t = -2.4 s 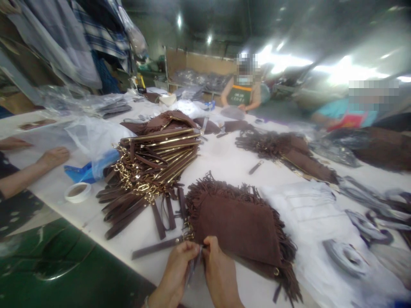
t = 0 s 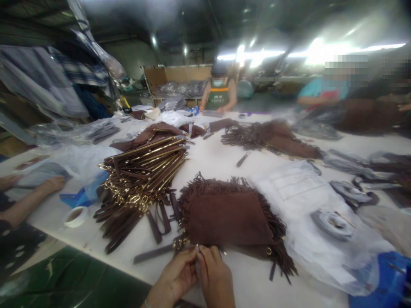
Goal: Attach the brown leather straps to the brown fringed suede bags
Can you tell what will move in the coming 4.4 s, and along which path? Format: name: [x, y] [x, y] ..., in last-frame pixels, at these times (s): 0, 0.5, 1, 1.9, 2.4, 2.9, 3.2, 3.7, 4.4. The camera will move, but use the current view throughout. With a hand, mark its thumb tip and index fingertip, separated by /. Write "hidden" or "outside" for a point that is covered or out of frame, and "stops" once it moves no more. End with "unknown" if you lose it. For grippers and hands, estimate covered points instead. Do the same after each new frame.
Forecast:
brown leather strap with gold clasp: [197, 257] [198, 259] [200, 267] [199, 263] [198, 265] [198, 267] [194, 271] [201, 265] [201, 265]
clear plastic sleeve: [197, 254] [199, 256] [201, 273] [200, 267] [197, 269] [194, 273] [193, 275] [199, 269] [199, 269]
brown leather strap with gold clasp: [156, 252] [156, 252] [156, 252] [156, 252] [156, 252] [156, 252] [156, 252] [162, 261] [172, 275]
right hand: [204, 256]/[198, 250] [201, 261]/[199, 257] [195, 261]/[199, 264] [197, 261]/[201, 263] [196, 258]/[201, 264] [202, 278]/[196, 269] [213, 290]/[208, 289] [222, 247]/[214, 238] [220, 254]/[212, 249]

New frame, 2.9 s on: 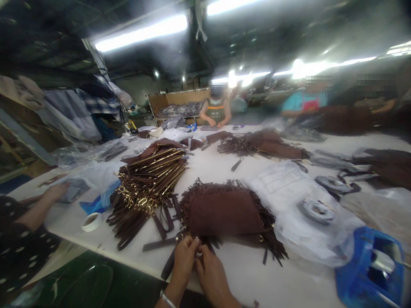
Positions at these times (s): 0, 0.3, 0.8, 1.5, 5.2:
brown leather strap with gold clasp: [161, 244] [161, 244] [166, 250] [175, 260] [168, 249]
left hand: [200, 239]/[199, 247] [192, 242]/[192, 241] [178, 242]/[180, 239] [187, 239]/[188, 244] [259, 274]/[260, 242]
right hand: [200, 260]/[196, 254] [210, 269]/[206, 270] [217, 233]/[210, 227] [214, 238]/[208, 234] [275, 266]/[277, 273]

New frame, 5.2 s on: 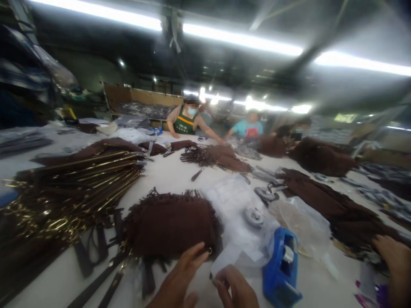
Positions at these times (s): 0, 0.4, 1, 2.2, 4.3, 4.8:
clear plastic sleeve: [226, 259] [204, 274] outside [188, 277] hidden hidden
left hand: [200, 296]/[205, 257] [196, 289]/[193, 283] outside [188, 284]/[180, 285] unknown
right hand: [217, 280]/[218, 287] [214, 268]/[211, 264] [126, 293]/outside [197, 271]/[197, 274] [248, 227]/[253, 234] unknown

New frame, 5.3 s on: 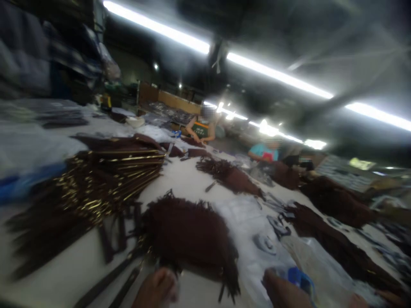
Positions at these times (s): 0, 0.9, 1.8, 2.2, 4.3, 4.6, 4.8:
brown leather strap with gold clasp: [125, 288] [125, 288] [125, 288] [125, 288] hidden [120, 298] [107, 306]

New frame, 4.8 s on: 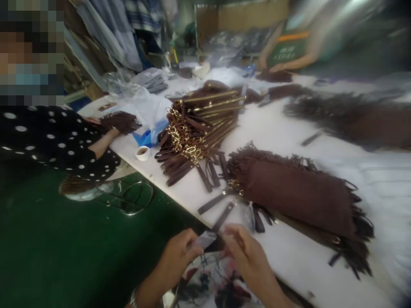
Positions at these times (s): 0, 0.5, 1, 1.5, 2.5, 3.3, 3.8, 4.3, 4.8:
clear plastic sleeve: [204, 240] [204, 241] [203, 241] [199, 239] [208, 238] [200, 237] [204, 234] [210, 231] [206, 230]
right hand: [230, 234]/[227, 230] [221, 237]/[213, 238] [219, 235]/[215, 242] [233, 226]/[229, 227] [215, 221]/[219, 230] [219, 218]/[222, 229] [219, 217]/[222, 228] [219, 219]/[223, 229] [231, 208]/[233, 209]

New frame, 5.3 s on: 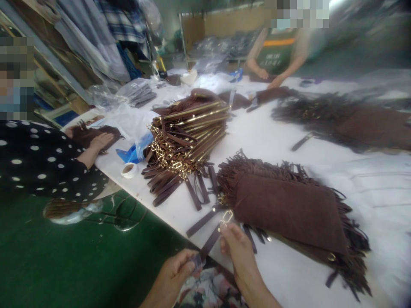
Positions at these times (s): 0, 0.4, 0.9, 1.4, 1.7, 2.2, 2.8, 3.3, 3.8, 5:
brown leather strap with gold clasp: [209, 244] [213, 249] [214, 247] [212, 256] [217, 247] [216, 250] [215, 231] [218, 226] [224, 223] [226, 264]
clear plastic sleeve: [195, 261] [200, 267] [208, 256] [209, 264] [214, 251] [213, 255] [215, 233] [219, 227] [225, 223] [225, 266]
left hand: [197, 262]/[201, 263] [208, 272]/[206, 283] [215, 255]/[216, 265] [218, 236]/[226, 249] [222, 234]/[225, 253] [224, 224]/[227, 242] [219, 221]/[218, 234] [221, 217]/[222, 231] [229, 216]/[232, 224] [232, 207]/[236, 217]
right hand: [222, 223]/[222, 233] [226, 226]/[225, 234] [227, 227]/[225, 235] [230, 225]/[225, 236] [232, 225]/[227, 236] [231, 231]/[224, 235] [238, 216]/[233, 215] [235, 211]/[235, 215] [235, 210]/[236, 214] [230, 249]/[226, 258]

